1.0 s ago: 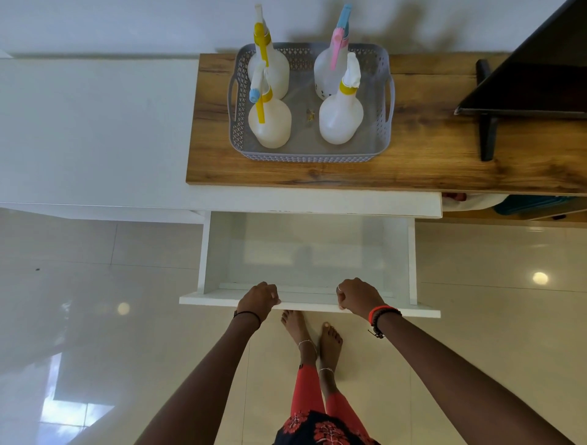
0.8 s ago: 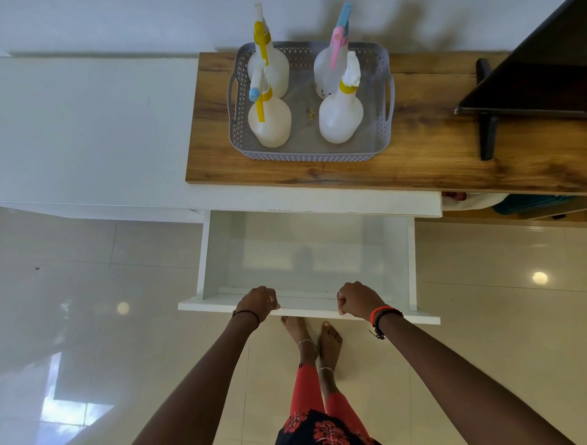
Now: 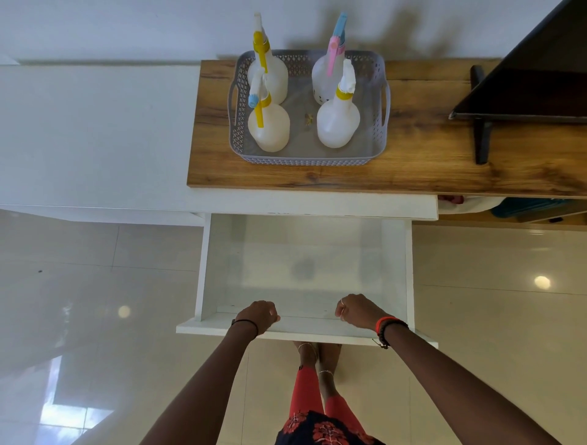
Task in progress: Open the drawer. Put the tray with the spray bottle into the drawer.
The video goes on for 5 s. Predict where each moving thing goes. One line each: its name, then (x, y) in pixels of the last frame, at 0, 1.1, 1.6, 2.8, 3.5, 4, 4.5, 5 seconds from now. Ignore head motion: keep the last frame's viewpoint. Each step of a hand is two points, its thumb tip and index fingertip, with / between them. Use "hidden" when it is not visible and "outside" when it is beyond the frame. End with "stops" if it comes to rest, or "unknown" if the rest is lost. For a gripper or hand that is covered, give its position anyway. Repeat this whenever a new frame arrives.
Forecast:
gray tray with spray bottles: (308, 110) (310, 106) (310, 108) (332, 225) (324, 289) (314, 282) (308, 276) (303, 264)
left hand: (278, 313)/(273, 313) (235, 108)/(239, 122) (233, 118)/(243, 121) (240, 235)/(246, 227) (236, 292)/(243, 283) (238, 290)/(243, 281) (241, 285)/(245, 277) (245, 280)/(250, 273)
right hand: (349, 313)/(340, 316) (386, 103)/(387, 115) (387, 119)/(381, 116) (417, 242)/(406, 228) (404, 296)/(394, 281) (392, 296)/(384, 282) (383, 291)/(377, 278) (370, 280)/(367, 272)

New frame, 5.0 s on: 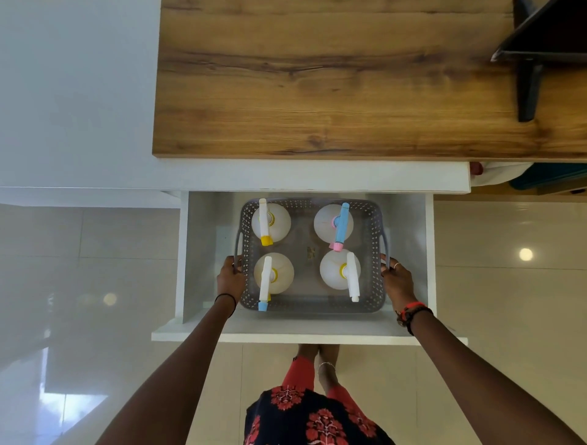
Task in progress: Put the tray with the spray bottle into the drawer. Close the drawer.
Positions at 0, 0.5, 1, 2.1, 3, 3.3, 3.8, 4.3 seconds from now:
white drawer: (307, 272) (307, 272) (307, 272) (310, 273) (312, 257) (313, 240) (314, 225) (317, 205)
gray tray with spray bottles: (312, 255) (298, 234) (295, 221) (332, 221) (332, 221) (332, 221) (332, 221) hidden
left hand: (235, 271)/(240, 262) (235, 262)/(243, 252) (236, 256)/(243, 245) (288, 321)/(289, 318) (303, 302)/(291, 287) (298, 278)/(265, 286) (244, 253)/(279, 255) (240, 219)/(281, 221)
right hand: (383, 267)/(378, 256) (366, 256)/(364, 249) (365, 252)/(362, 243) (335, 322)/(336, 324) (340, 303)/(345, 295) (349, 279)/(355, 284) (406, 250)/(372, 254) (413, 212)/(371, 220)

